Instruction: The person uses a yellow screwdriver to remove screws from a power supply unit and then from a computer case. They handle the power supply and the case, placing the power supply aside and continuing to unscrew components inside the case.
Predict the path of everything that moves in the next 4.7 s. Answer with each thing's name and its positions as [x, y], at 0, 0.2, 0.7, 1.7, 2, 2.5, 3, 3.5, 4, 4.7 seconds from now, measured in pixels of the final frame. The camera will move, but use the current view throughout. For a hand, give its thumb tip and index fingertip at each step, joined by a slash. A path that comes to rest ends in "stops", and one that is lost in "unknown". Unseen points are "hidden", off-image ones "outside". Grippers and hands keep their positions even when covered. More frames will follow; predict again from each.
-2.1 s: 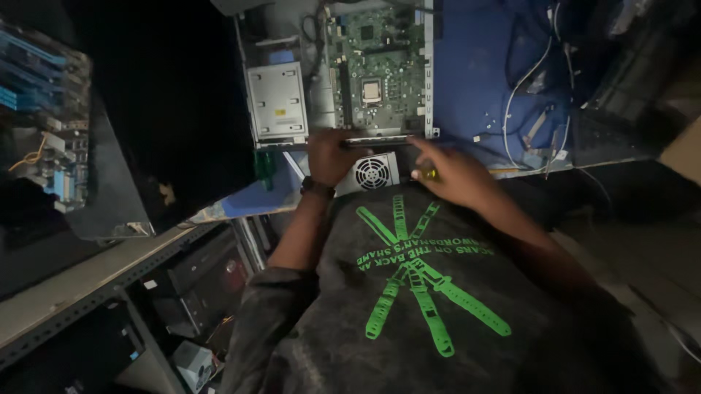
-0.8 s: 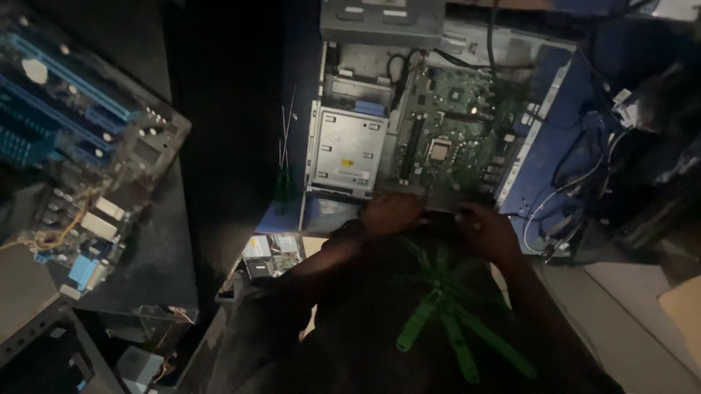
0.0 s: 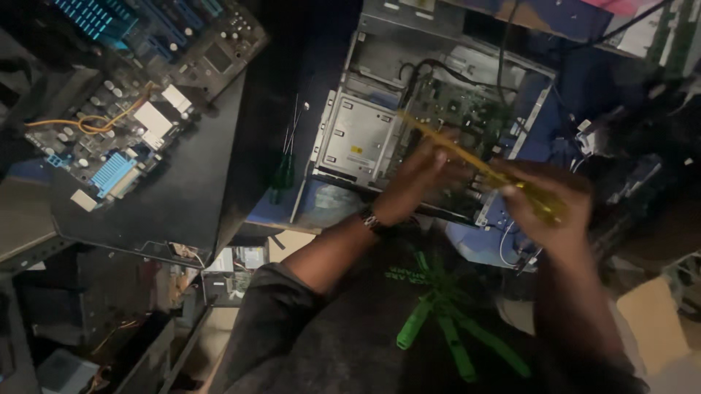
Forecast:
yellow screwdriver: [487, 170] [467, 140] [424, 76] [424, 28] [432, 6] [515, 64] [550, 360] outside outside [559, 354]
left hand: [438, 157]/[451, 136] [432, 124]/[444, 118] [404, 72]/[418, 74] [396, 46]/[406, 49] [377, 32]/[403, 42] outside/[315, 0] [309, 111]/[323, 102] [310, 150]/[326, 133] [323, 153]/[335, 137] [347, 214]/[359, 209]
right hand: [508, 182]/[506, 163] [480, 150]/[481, 132] [428, 93]/[429, 69] [435, 49]/[438, 17] [453, 25]/outside [585, 111]/[567, 52] outside/[631, 374] outside outside/[616, 387] outside/[618, 372]

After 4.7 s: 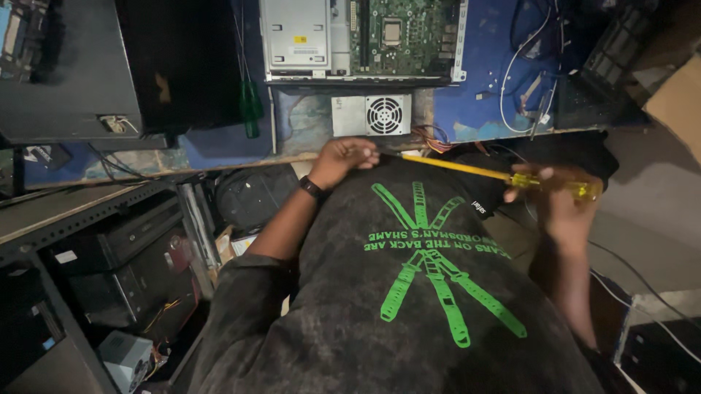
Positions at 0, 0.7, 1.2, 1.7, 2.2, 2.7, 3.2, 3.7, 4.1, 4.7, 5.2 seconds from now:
yellow screwdriver: [495, 174] [482, 184] [461, 173] [464, 165] [454, 152] [423, 120] [415, 118] [405, 110] [434, 86] [426, 69] [448, 64]
left hand: [371, 147]/[379, 144] [370, 138]/[378, 134] [358, 126]/[367, 123] [355, 139]/[363, 131] [368, 130]/[372, 127] [373, 101]/[384, 102] [380, 106]/[384, 100] [393, 114]/[407, 95] [405, 104]/[416, 99] [409, 88]/[422, 79] [416, 85]/[429, 71]
right hand: [546, 172]/[528, 174] [524, 187]/[507, 186] [500, 176]/[485, 180] [508, 158]/[492, 165] [473, 144]/[467, 145] [417, 121]/[422, 113] [404, 122]/[411, 114] [384, 100]/[415, 107] [425, 115]/[414, 77] [427, 83]/[463, 84] [433, 68]/[468, 48]

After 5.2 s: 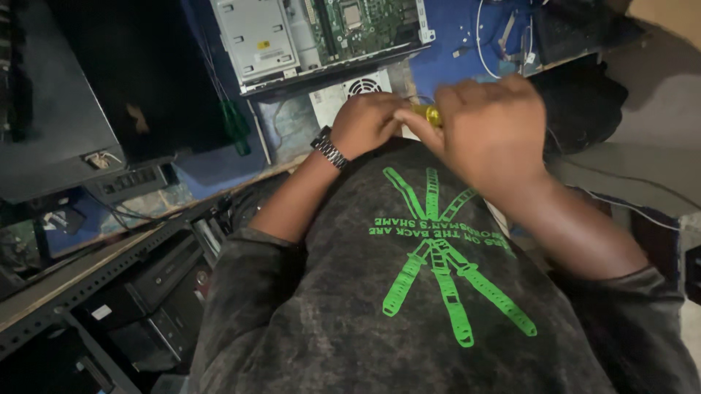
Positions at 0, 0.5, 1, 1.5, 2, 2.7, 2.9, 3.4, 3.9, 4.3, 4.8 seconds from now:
yellow screwdriver: [427, 114] [464, 82] [455, 85] [449, 47] hidden hidden hidden [358, 135] [300, 154] [278, 145] [293, 115]
grey power supply unit: [348, 96] [348, 96] [348, 96] [348, 96] [348, 96] [348, 96] [348, 96] [348, 96] [347, 72] [340, 80] [423, 88]
left hand: [401, 120]/[411, 104] [439, 95]/[438, 86] [445, 100]/[457, 68] [434, 65]/[430, 21] [414, 58]/[411, 27] [393, 77]/[379, 61] [379, 89]/[378, 73] [375, 124]/[378, 111] [306, 162]/[299, 154] [286, 160]/[284, 152] [301, 130]/[303, 125]
right hand: [413, 121]/[445, 95] [439, 86]/[476, 70] [430, 93]/[466, 78] [425, 60]/[443, 20] [411, 62]/[429, 35] [371, 65]/[408, 75] [371, 43]/[391, 79] [406, 43]/[399, 43] [365, 108]/[363, 32] [355, 109]/[358, 53] [427, 133]/[456, 78]

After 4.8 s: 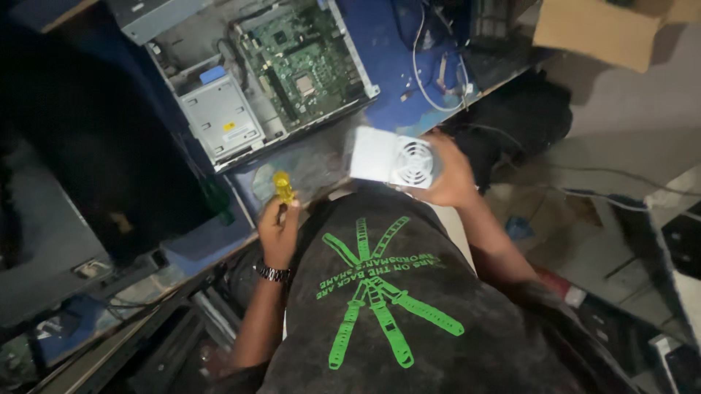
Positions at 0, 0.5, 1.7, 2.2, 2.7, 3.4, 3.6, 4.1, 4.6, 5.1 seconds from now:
yellow screwdriver: [285, 192] [326, 154] [298, 124] [304, 104] [320, 126] [323, 152] [330, 157] [322, 156] [405, 117] [490, 78]
grey power supply unit: [392, 159] outside outside stops
open computer case: [261, 72] [261, 72] [262, 63] [268, 57] [271, 59] [280, 87] [282, 94] [273, 101] [273, 86] [273, 86]
left hand: [295, 203]/[295, 198] [335, 164]/[332, 157] [301, 132]/[294, 121] [310, 104]/[300, 96] [332, 120]/[318, 111] [331, 160]/[320, 154] [335, 169]/[328, 164] [332, 173]/[323, 160] [432, 119]/[435, 105] [403, 48]/[404, 38]
right hand: [405, 186]/[419, 138] [574, 29]/outside [639, 71]/[603, 110] outside unknown

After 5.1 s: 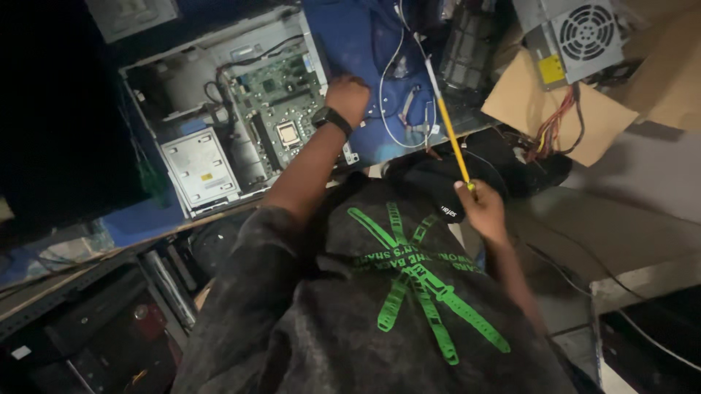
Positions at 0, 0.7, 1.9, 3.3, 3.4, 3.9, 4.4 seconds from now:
yellow screwdriver: [451, 137] [438, 150] [335, 161] [327, 180] [322, 186] [348, 215] [355, 181]
left hand: [367, 99]/[371, 89] [387, 93]/[387, 94] [234, 123]/[226, 116] [229, 140]/[217, 140] [229, 146]/[218, 143] [301, 169]/[303, 163] [320, 159]/[341, 157]
right hand: [458, 184]/[466, 198] [448, 193]/[452, 198] [371, 196]/[376, 199] [368, 213]/[373, 195] [375, 217]/[374, 195] [390, 241]/[393, 209] [376, 197]/[379, 174]

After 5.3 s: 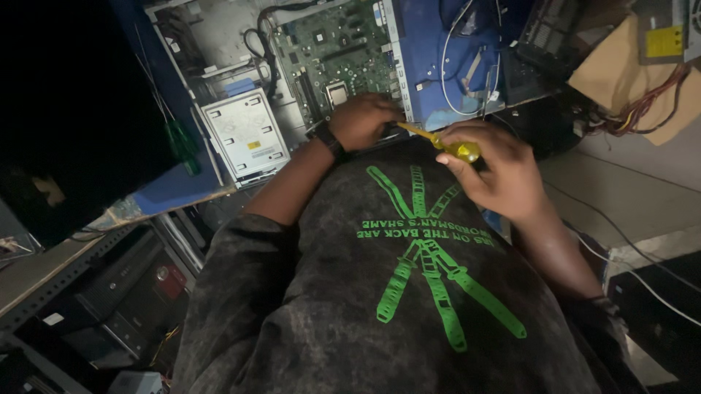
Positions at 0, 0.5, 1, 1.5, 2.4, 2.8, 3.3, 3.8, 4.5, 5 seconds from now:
yellow screwdriver: [438, 141] [438, 140] [436, 140] [436, 144] [432, 163] [437, 158] [432, 157] [426, 155] [535, 182] [517, 99]
left hand: [383, 123]/[406, 117] [385, 123]/[407, 117] [385, 124]/[407, 118] [391, 133]/[411, 120] [438, 159]/[444, 135] [430, 162]/[434, 140] [431, 166]/[432, 144] [433, 154]/[428, 135] [506, 170]/[506, 158] [469, 63]/[475, 44]
right hand: [443, 159]/[450, 138] [438, 157]/[446, 135] [437, 157]/[445, 138] [430, 157]/[457, 147] [432, 164]/[466, 157] [425, 171]/[458, 153] [427, 179]/[453, 155] [443, 169]/[445, 147] [560, 201]/[578, 189] [524, 165]/[523, 163]

